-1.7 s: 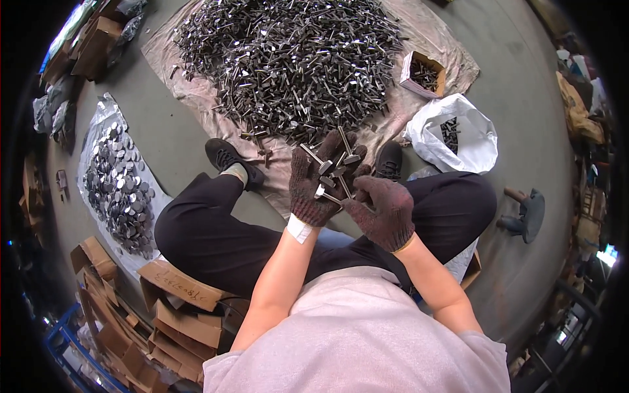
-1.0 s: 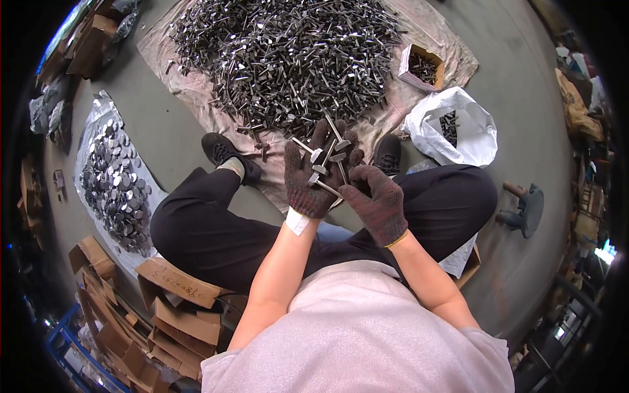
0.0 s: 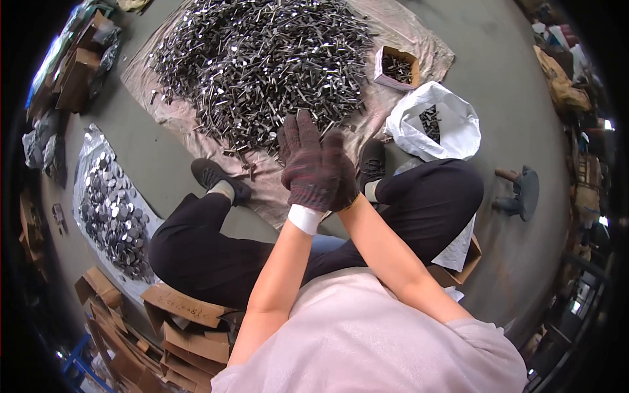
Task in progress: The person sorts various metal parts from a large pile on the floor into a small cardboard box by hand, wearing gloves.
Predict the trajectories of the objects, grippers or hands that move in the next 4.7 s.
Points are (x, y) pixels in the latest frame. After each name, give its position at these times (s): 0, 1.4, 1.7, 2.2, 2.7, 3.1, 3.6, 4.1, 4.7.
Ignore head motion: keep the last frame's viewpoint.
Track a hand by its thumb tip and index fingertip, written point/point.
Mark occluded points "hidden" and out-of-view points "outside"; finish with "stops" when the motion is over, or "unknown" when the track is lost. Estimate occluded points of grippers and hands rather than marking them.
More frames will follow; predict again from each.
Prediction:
first handful of metal T-bolts: hidden (317, 168) (320, 164) (431, 130) hidden hidden hidden hidden hidden
left hand: (295, 133)/(310, 126) (272, 167)/(306, 160) (274, 163)/(306, 148) (284, 164)/(307, 160) (291, 150)/(297, 150) (301, 104)/(288, 83) (309, 91)/(307, 66) (301, 84)/(300, 75) (282, 90)/(279, 76)
right hand: (338, 138)/(307, 140) (324, 147)/(311, 142) (328, 140)/(315, 139) (447, 109)/(428, 108) (461, 85)/(455, 83) (382, 125)/(378, 113) (379, 121)/(374, 110) (382, 120)/(378, 112) (372, 119)/(368, 111)

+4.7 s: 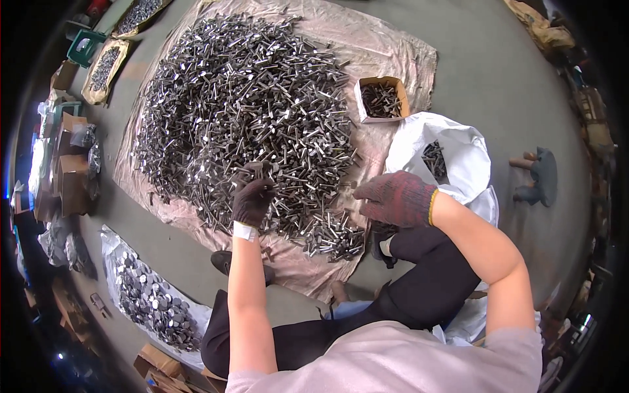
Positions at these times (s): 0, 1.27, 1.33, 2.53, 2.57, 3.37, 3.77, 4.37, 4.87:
second handful of metal T-bolts: (252, 175) (260, 189) (255, 191) (343, 310) (344, 310) (321, 294) (331, 300) (312, 301) (312, 305)
left hand: (268, 184)/(259, 167) (242, 173)/(248, 165) (235, 171)/(244, 167) (312, 286)/(345, 285) (315, 289)/(347, 287) (288, 285)/(313, 263) (309, 294)/(314, 265) (267, 296)/(301, 270) (272, 300)/(296, 272)
right hand: (366, 210)/(361, 195) (349, 203)/(348, 189) (350, 204)/(347, 187) (317, 300)/(307, 277) (317, 300)/(308, 278) (331, 297)/(322, 282) (329, 295)/(328, 285) (351, 284)/(349, 273) (348, 295)/(350, 292)

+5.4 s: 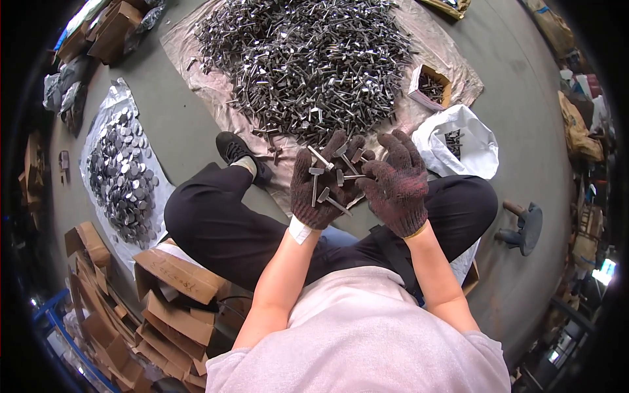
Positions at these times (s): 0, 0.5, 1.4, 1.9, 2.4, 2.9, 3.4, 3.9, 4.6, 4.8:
second handful of metal T-bolts: (332, 173) (330, 171) (337, 173) (332, 174) (330, 171) (331, 160) (335, 158) (344, 150) (337, 156) (337, 158)
single metal T-bolt: (332, 200) (340, 203) (332, 200) (332, 198) (329, 195) (334, 186) hidden hidden hidden hidden
left hand: (299, 149)/(341, 130) (307, 148)/(353, 135) (302, 149)/(344, 134) (301, 154)/(339, 139) (299, 152)/(333, 136) (296, 145)/(329, 129) (308, 140)/(339, 132) (316, 132)/(344, 123) (304, 141)/(335, 126) (305, 143)/(336, 128)
right hand: (366, 180)/(371, 163) (344, 175)/(349, 161) (375, 175)/(383, 170) (359, 173)/(361, 150) (361, 178)/(367, 158) (349, 197)/(353, 186) (475, 89)/(475, 97) (435, 121)/(433, 116) (380, 168)/(381, 155) (382, 164)/(382, 155)

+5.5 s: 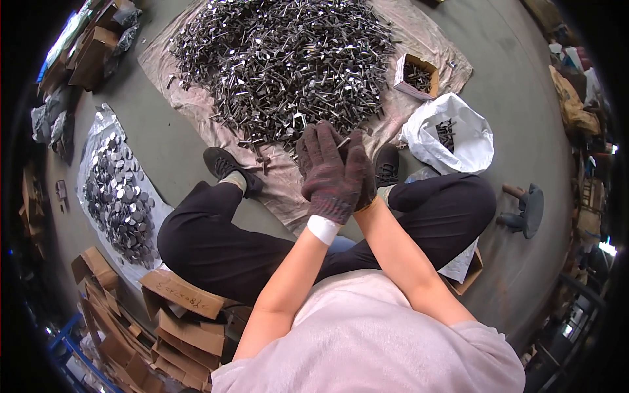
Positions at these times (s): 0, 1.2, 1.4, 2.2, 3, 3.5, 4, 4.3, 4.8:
second handful of metal T-bolts: (341, 149) (335, 171) (335, 171) (467, 132) hidden hidden hidden hidden hidden
left hand: (353, 151)/(326, 127) (289, 176)/(308, 170) (289, 175)/(309, 171) (305, 167)/(324, 167) (303, 121)/(290, 103) (323, 103)/(323, 73) (318, 113)/(319, 90) (314, 109)/(314, 92) (272, 77)/(280, 86)
right hand: (356, 137)/(323, 125) (373, 143)/(332, 141) (373, 144)/(332, 142) (499, 120)/(474, 111) (545, 149)/(539, 134) (547, 134)/(536, 113) (537, 121)/(522, 94) (534, 114)/(518, 92) (509, 101)/(498, 88)

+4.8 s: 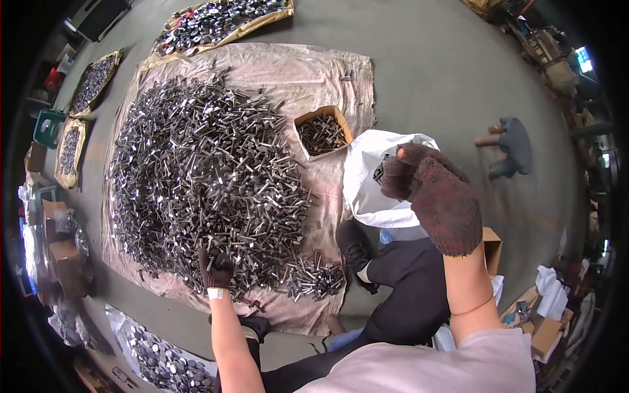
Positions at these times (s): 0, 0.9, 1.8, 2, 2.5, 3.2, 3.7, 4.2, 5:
third handful of metal T-bolts: (216, 250) (205, 259) (227, 296) (247, 318) (275, 340) (281, 343) (284, 340) (287, 349) (289, 350)
left hand: (205, 246)/(216, 247) (185, 260)/(193, 241) (197, 299)/(202, 272) (217, 325)/(219, 295) (242, 350)/(247, 317) (248, 354)/(257, 321) (251, 347)/(258, 315) (252, 354)/(259, 324) (258, 352)/(273, 321)
right hand: (427, 165)/(403, 154) (362, 191)/(342, 188) (303, 245)/(293, 235) (293, 320)/(275, 307) (307, 356)/(301, 356) (307, 360)/(310, 359) (314, 364)/(307, 365) (318, 355)/(311, 360) (305, 362)/(298, 360)

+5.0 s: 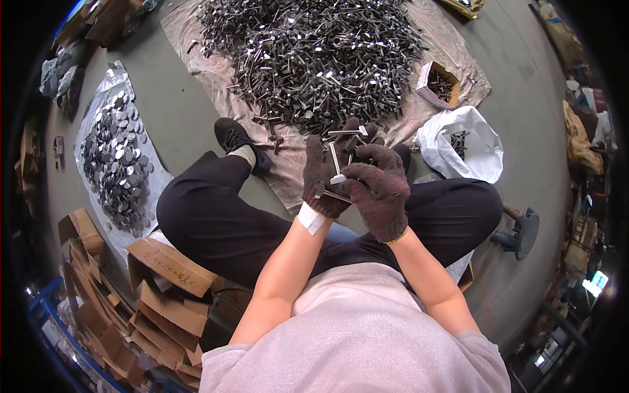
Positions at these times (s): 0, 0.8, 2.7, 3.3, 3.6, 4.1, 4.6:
third handful of metal T-bolts: (338, 162) (344, 174) hidden (350, 155) (347, 165) (351, 165) (354, 166)
left hand: (308, 137)/(357, 122) (313, 145)/(357, 130) (326, 138)/(352, 134) (292, 137)/(296, 124) (307, 144)/(313, 140) (314, 144)/(321, 141) (306, 142)/(322, 141)
right hand: (346, 184)/(351, 171) (392, 148)/(393, 135) (336, 142)/(355, 127) (386, 135)/(353, 122) (382, 142)/(347, 135) (390, 145)/(350, 137) (396, 145)/(354, 137)

